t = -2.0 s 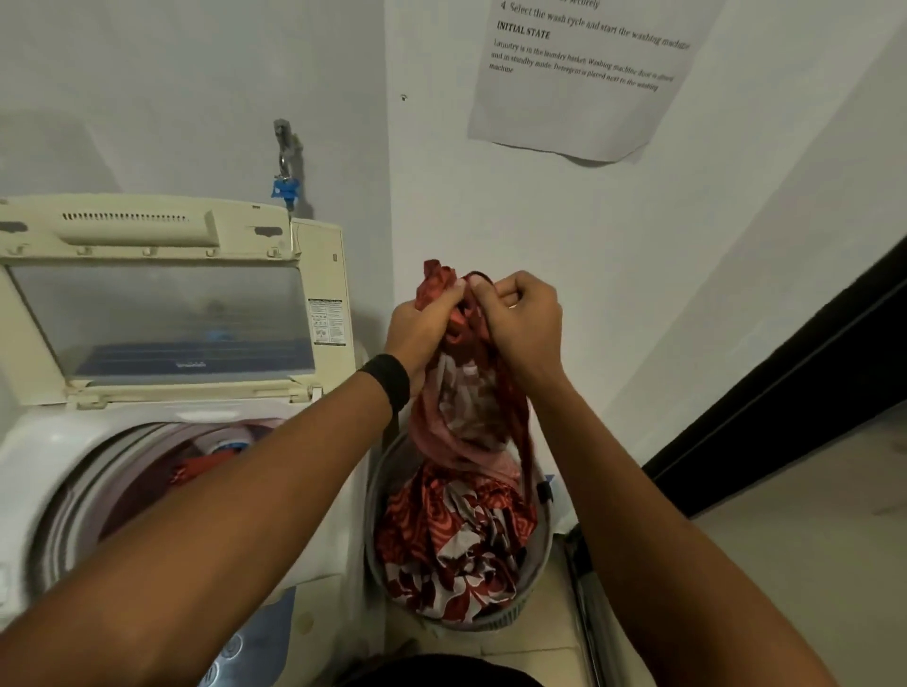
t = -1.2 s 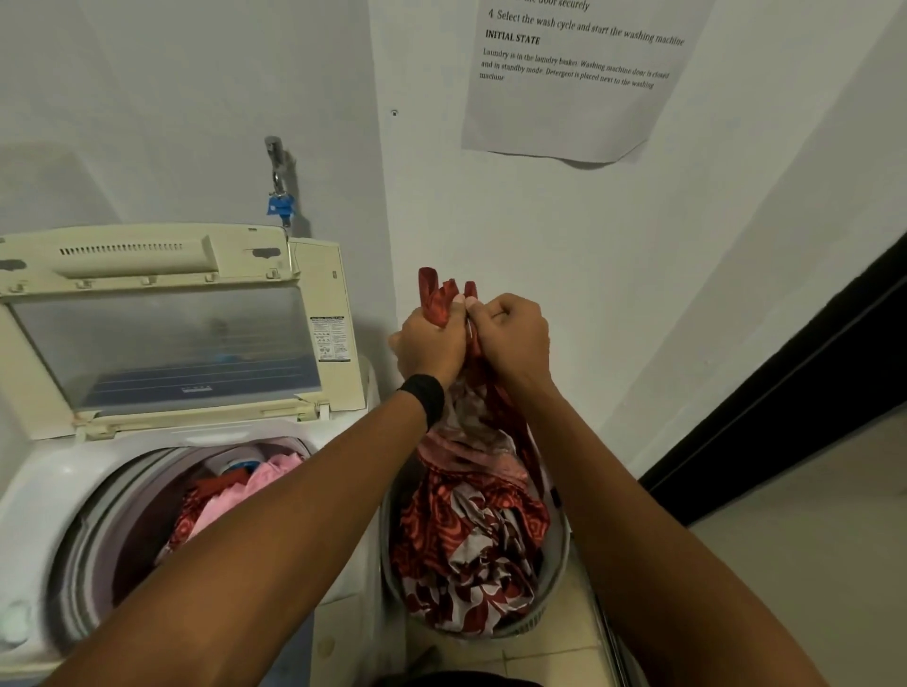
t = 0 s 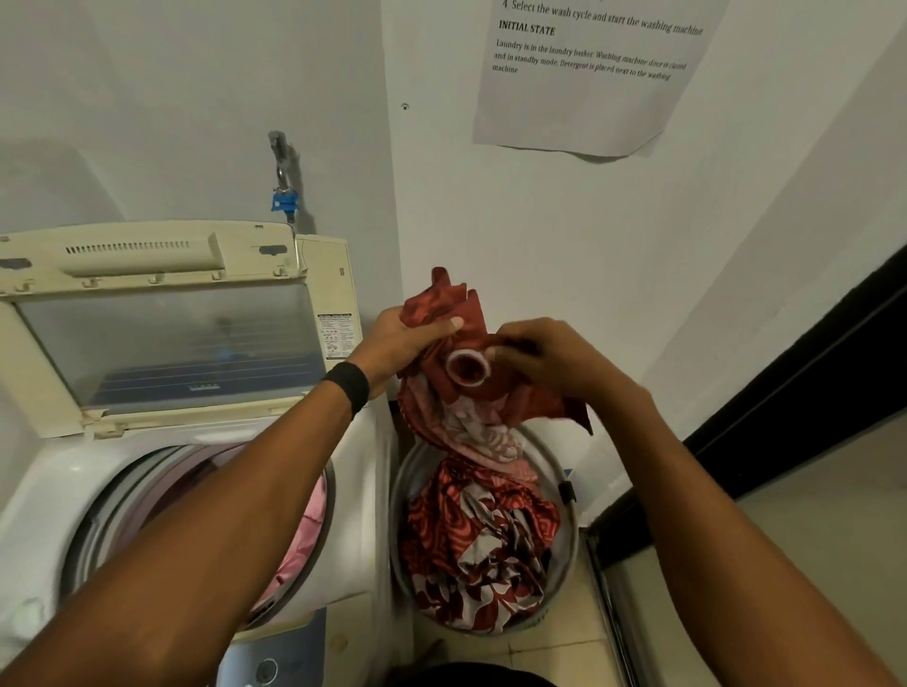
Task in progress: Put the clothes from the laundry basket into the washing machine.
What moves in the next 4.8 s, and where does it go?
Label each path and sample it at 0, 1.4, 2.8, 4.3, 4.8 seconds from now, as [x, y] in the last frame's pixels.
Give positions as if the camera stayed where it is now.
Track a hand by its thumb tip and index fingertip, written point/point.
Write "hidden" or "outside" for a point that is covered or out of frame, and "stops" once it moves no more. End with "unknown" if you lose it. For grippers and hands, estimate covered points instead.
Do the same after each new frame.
red and white leaf-patterned curtain: [476, 467] [481, 465] [486, 432] [520, 413] [499, 405]
left hand: [464, 326]/[455, 315] [494, 303]/[474, 292] [510, 298]/[465, 252] [527, 335]/[515, 266] [512, 271]/[456, 250]
right hand: [489, 351]/[495, 360] [504, 286]/[473, 307] [523, 325]/[519, 226] [572, 236]/[564, 240] [530, 290]/[537, 234]

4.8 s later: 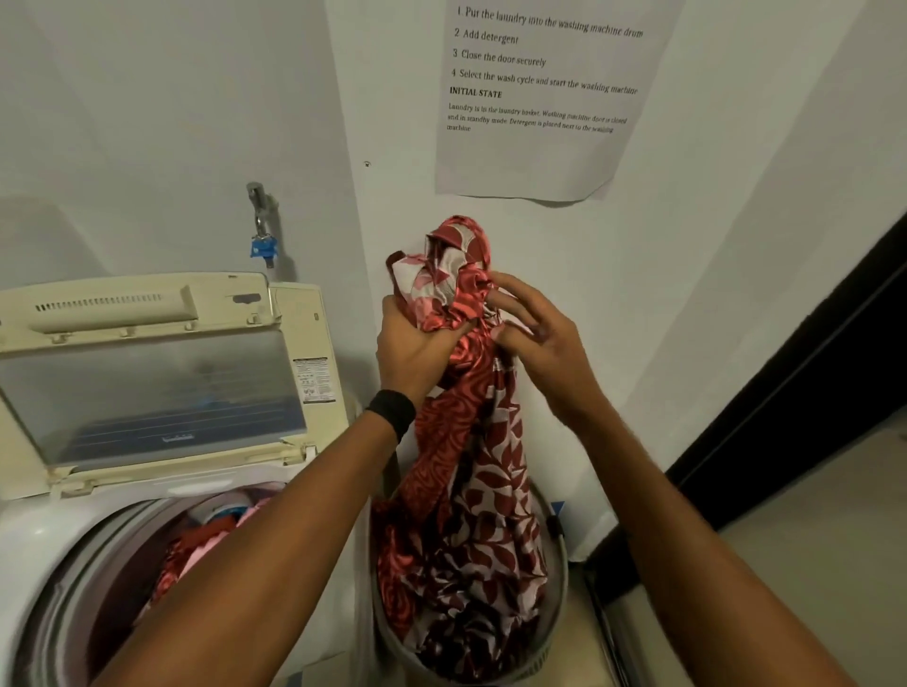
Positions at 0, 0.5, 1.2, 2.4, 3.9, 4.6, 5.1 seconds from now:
red and white leaf-patterned curtain: [471, 446] [468, 446] [477, 425] [472, 381] [479, 331] [459, 325] [158, 459]
left hand: [477, 312]/[423, 294] [460, 328]/[407, 307] [479, 335]/[445, 305] [486, 354]/[469, 320] [482, 334]/[464, 318] [458, 333]/[431, 306] [179, 479]/[135, 449]
right hand: [494, 331]/[499, 277] [518, 332]/[509, 326] [463, 300]/[478, 270] [503, 274]/[487, 252] [500, 274]/[494, 276] [568, 326]/[579, 285] [253, 424]/[235, 373]

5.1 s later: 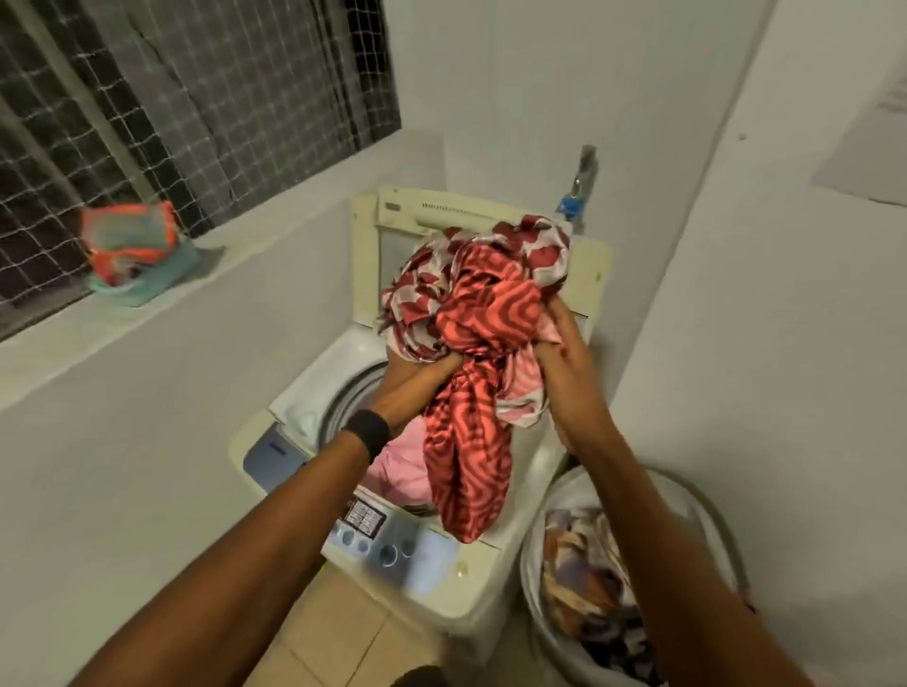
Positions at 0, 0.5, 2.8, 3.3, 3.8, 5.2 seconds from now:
red and white leaf-patterned curtain: [475, 326] [424, 397] hidden [428, 446] [440, 430] [440, 430]
yellow, orange and purple patterned sheet: [584, 574] [584, 574] [584, 574] [584, 574] [584, 574] [643, 526]
left hand: [478, 346]/[451, 317] [402, 400]/[404, 370] unknown
right hand: [532, 335]/[536, 292] [417, 383]/[431, 364] unknown

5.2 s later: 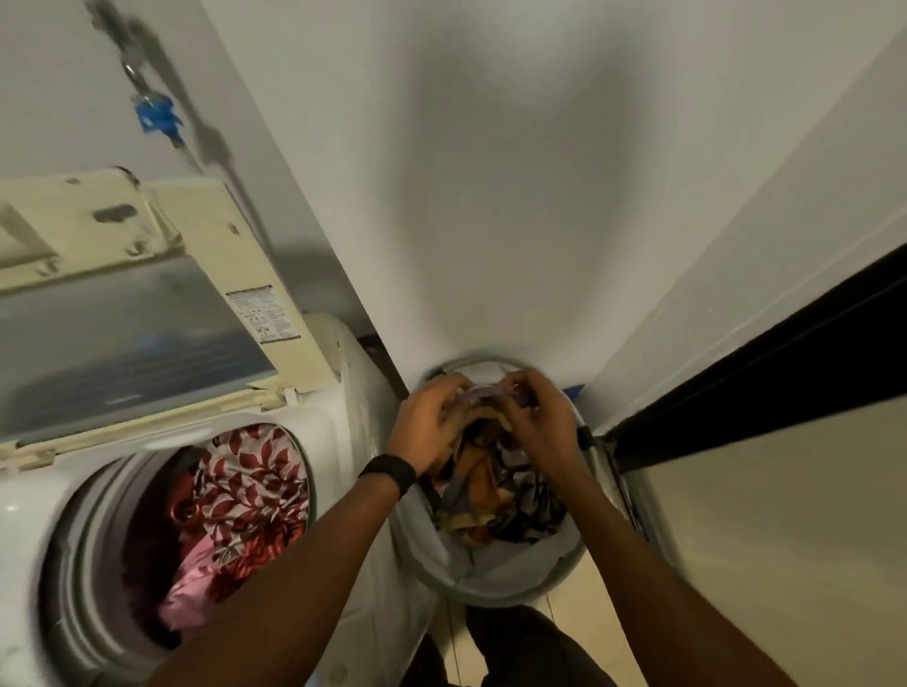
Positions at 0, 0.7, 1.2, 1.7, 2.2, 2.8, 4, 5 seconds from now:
yellow, orange and purple patterned sheet: [475, 467] [489, 434] [479, 424] [470, 473] [460, 463] [475, 460] [512, 445] [453, 526]
left hand: [468, 398]/[473, 391] [476, 326]/[473, 324] [429, 324]/[428, 303] [473, 366]/[471, 359] [463, 356]/[463, 353] [474, 368]/[470, 329] [513, 201]/[503, 229] [496, 313]/[491, 355]
right hand: [499, 391]/[501, 387] [512, 315]/[510, 322] [536, 382]/[536, 342] [488, 342]/[484, 324] [512, 421]/[504, 385] [546, 359]/[528, 356] [543, 199]/[539, 221] [509, 340]/[527, 355]

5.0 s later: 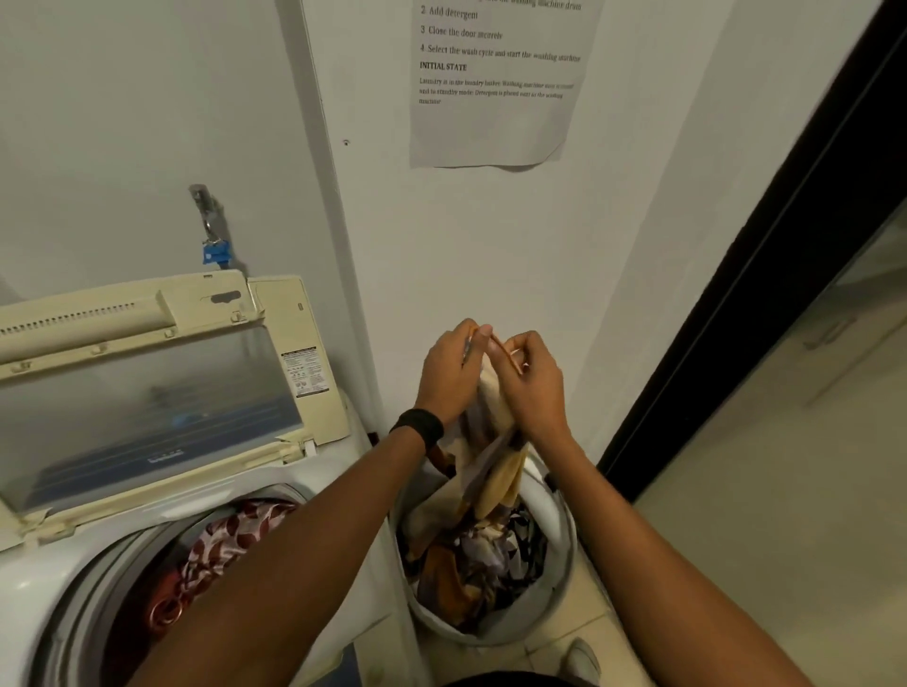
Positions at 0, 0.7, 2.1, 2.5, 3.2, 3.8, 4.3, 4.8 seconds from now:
yellow, orange and purple patterned sheet: [471, 475] [509, 449] [482, 473] [499, 459] [522, 416] [484, 440] [511, 431] [493, 435]
left hand: [483, 327]/[483, 353] [508, 310]/[482, 321] [463, 290]/[462, 322] [533, 339]/[525, 326] [489, 263]/[479, 277] [489, 277]/[487, 282] [539, 305]/[507, 266] [477, 268]/[466, 275]
right hand: [493, 341]/[503, 354] [555, 301]/[559, 334] [539, 447]/[525, 460] [518, 290]/[520, 299] [606, 253]/[611, 268] [506, 414]/[505, 424] [508, 228]/[524, 237] [541, 404]/[540, 392]

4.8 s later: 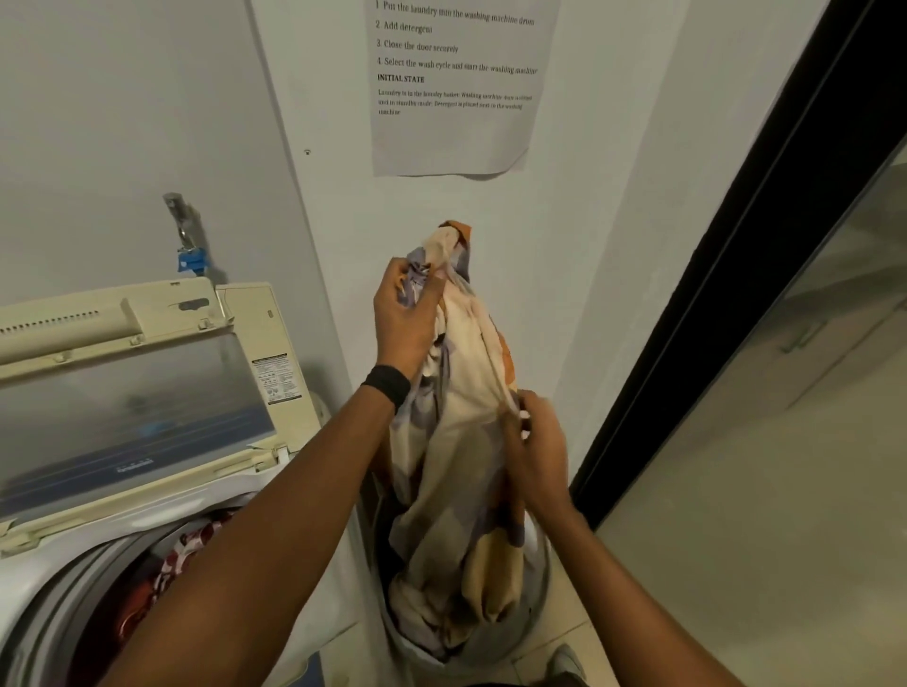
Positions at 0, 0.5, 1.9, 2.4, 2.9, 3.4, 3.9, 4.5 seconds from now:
yellow, orange and purple patterned sheet: [456, 439] [482, 447] [457, 446] [495, 448] [471, 442] [476, 451] [470, 390] [471, 438]
left hand: [438, 274]/[429, 281] [502, 314]/[481, 277] [449, 283]/[434, 266] [502, 314]/[479, 268] [462, 292]/[449, 284] [483, 301]/[467, 301] [473, 220]/[474, 208] [468, 362]/[433, 327]
right hand: [505, 408]/[505, 396] [457, 274]/[468, 268] [462, 423]/[475, 408] [481, 264]/[466, 285] [522, 375]/[518, 382] [514, 310]/[490, 295] [432, 423]/[442, 409] [451, 352]/[461, 302]

